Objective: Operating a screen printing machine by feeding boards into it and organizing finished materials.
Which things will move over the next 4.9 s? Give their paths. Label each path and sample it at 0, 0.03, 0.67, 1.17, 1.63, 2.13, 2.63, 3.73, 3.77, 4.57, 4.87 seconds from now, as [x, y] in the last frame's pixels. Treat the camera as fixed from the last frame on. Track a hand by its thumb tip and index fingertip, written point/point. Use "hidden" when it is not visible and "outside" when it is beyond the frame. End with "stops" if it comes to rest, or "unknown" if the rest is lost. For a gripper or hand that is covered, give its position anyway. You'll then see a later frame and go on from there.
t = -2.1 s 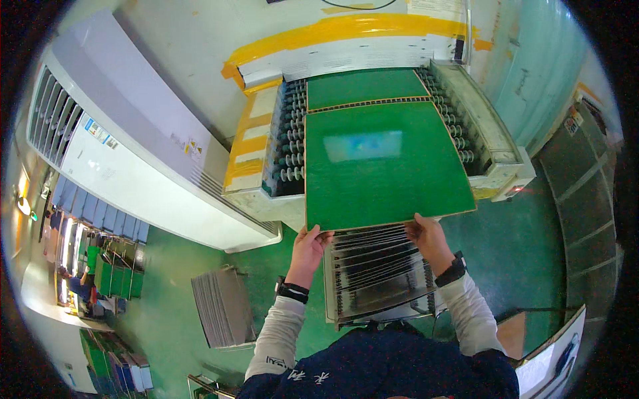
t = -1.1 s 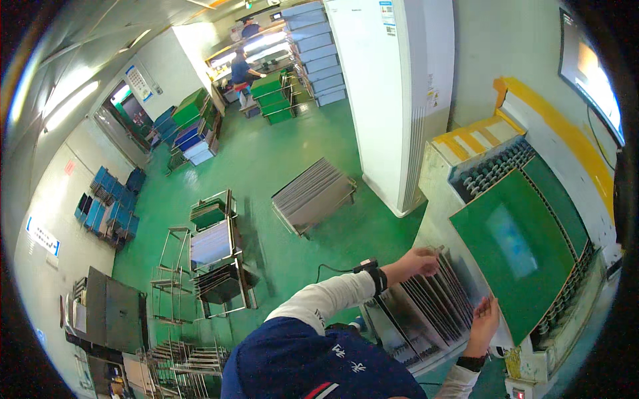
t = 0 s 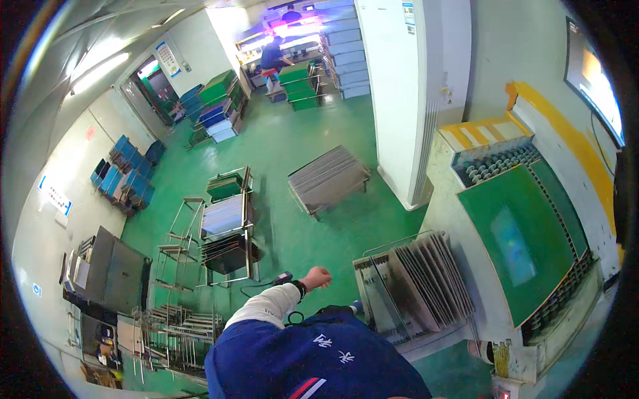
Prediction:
left hand: [333, 276]/[332, 278] [329, 279]/[328, 281] [328, 306]/[326, 310] [311, 297]/[314, 297] [319, 286]/[319, 287] [323, 285]/[322, 282] [329, 283]/[327, 281] [340, 271]/[335, 272] [341, 270]/[336, 272] [347, 268]/[343, 269] [348, 268]/[343, 270]
right hand: [486, 396]/[492, 396] [488, 394]/[493, 394] [498, 384]/[503, 383] [486, 393]/[485, 393] stops

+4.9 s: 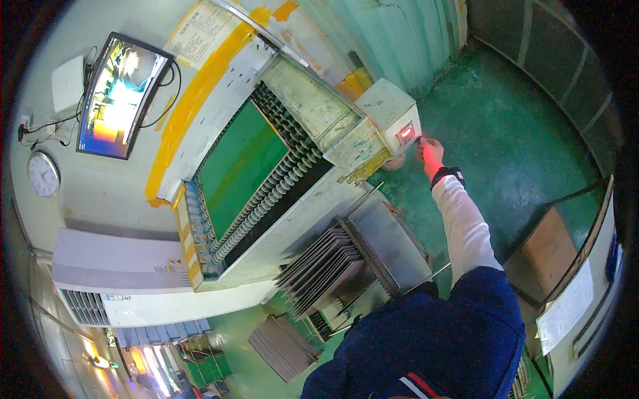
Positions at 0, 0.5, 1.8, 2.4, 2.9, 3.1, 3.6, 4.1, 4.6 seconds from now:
left hand: [341, 334]/[344, 335] [341, 334]/[345, 336] [372, 360]/[375, 361] [393, 390]/[398, 389] outside outside outside outside outside
right hand: [421, 138]/[421, 139] [421, 138]/[421, 139] [433, 147]/[431, 149] [291, 260]/[295, 257] [252, 365]/[255, 365] [247, 375]/[250, 375] outside outside outside

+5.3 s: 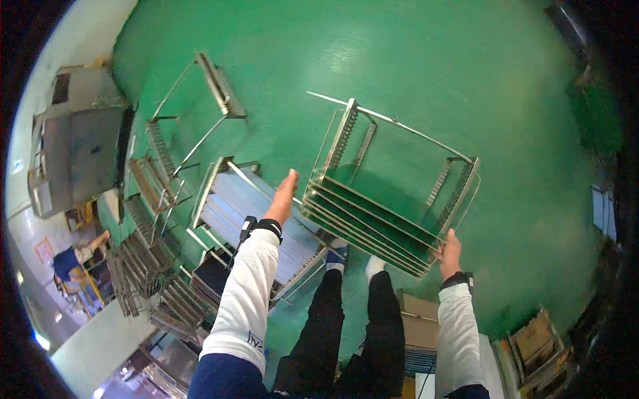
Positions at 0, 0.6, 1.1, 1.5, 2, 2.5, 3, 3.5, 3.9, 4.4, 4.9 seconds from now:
metal rack of green boards: [387, 190] [448, 269] [413, 392] outside outside outside outside [265, 378] [261, 353] [259, 340] [259, 340]
green circuit board: [379, 204] [427, 280] [392, 378] [327, 393] [283, 397] outside outside [265, 377] [261, 352] [260, 341] [265, 345]
left hand: [289, 174]/[294, 177] [366, 227]/[361, 231] [335, 349]/[335, 330] [320, 394]/[321, 368] outside outside outside [305, 396]/[306, 394] [291, 367]/[292, 365] [287, 359]/[292, 354] [303, 360]/[306, 356]
right hand: [450, 229]/[443, 240] [476, 314]/[464, 321] outside outside [273, 395]/[269, 390] [251, 387]/[249, 382] [246, 385]/[244, 378] [224, 356]/[225, 350] [227, 336]/[230, 329] [228, 332]/[227, 325] [249, 340]/[250, 341]

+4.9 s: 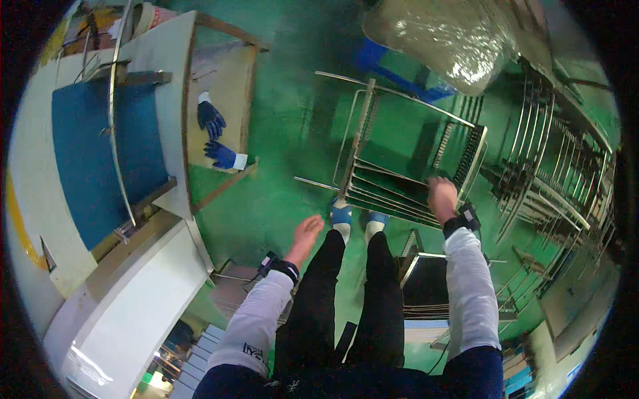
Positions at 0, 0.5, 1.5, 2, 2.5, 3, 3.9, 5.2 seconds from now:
green circuit board: [399, 175] [380, 86] hidden hidden hidden hidden hidden hidden
green circuit board: [395, 186] [434, 210] [62, 283] [70, 285] hidden [22, 163] hidden hidden
left hand: [321, 223]/[320, 216] [312, 260]/[313, 242] [98, 339]/[96, 329] [105, 345]/[106, 333] [50, 291]/[50, 279] [20, 188]/[20, 190] [22, 163]/[24, 165] unknown
right hand: [434, 196]/[432, 185] [517, 254]/[521, 245] unknown

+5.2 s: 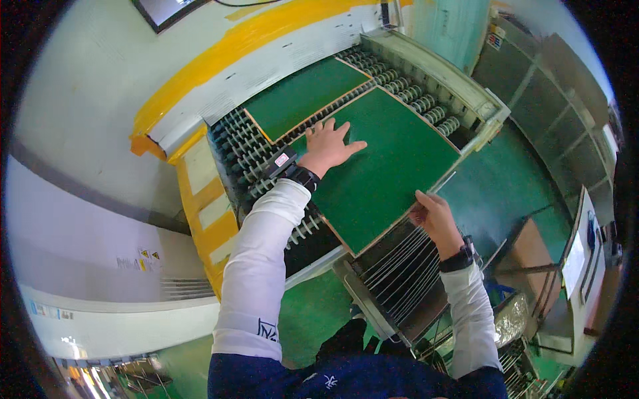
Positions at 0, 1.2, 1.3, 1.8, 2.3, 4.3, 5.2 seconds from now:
green circuit board: [377, 168] [283, 77] stops
green circuit board: hidden [440, 371] [440, 371] [440, 371] [445, 367] [349, 109] [349, 109]
green circuit board: hidden hidden hidden hidden hidden [436, 254] [421, 196]
green circuit board: hidden hidden hidden hidden hidden [364, 320] [323, 357]
left hand: [363, 145]/[346, 123] [511, 337]/[519, 321] [509, 343]/[515, 328] [435, 384]/[437, 379] [422, 386]/[422, 382] [347, 340]/[348, 325] outside/[307, 398]
right hand: [421, 192]/[418, 201] [491, 374]/[487, 375] [487, 376]/[483, 377] [438, 382]/[441, 378] [440, 379]/[439, 377] [496, 267]/[488, 262] [463, 217]/[457, 221]

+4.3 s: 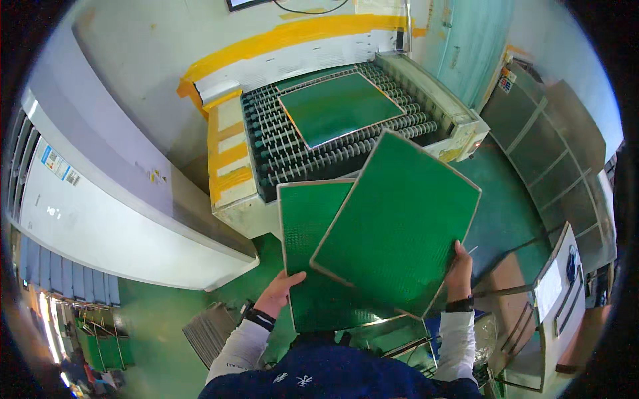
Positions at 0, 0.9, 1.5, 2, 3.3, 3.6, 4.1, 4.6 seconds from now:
green circuit board: [399, 221] [396, 172] [388, 163] [384, 157] [373, 149] [371, 146] [368, 143] [366, 140]
green circuit board: [324, 261] [280, 293] [266, 273] [268, 263] [263, 266] [263, 265] [264, 263] [265, 259]
left hand: [305, 275]/[309, 265] [261, 346]/[253, 333] [254, 341]/[256, 327] [257, 333]/[255, 319] [256, 338]/[252, 321] [257, 338]/[253, 322] [256, 336]/[253, 321] [258, 332]/[254, 317]
right hand: [455, 243]/[448, 239] [429, 200]/[424, 202] [416, 193]/[415, 199] [411, 187]/[410, 193] [401, 174]/[401, 181] [398, 171]/[398, 178] [396, 167]/[396, 174] [393, 164]/[392, 173]

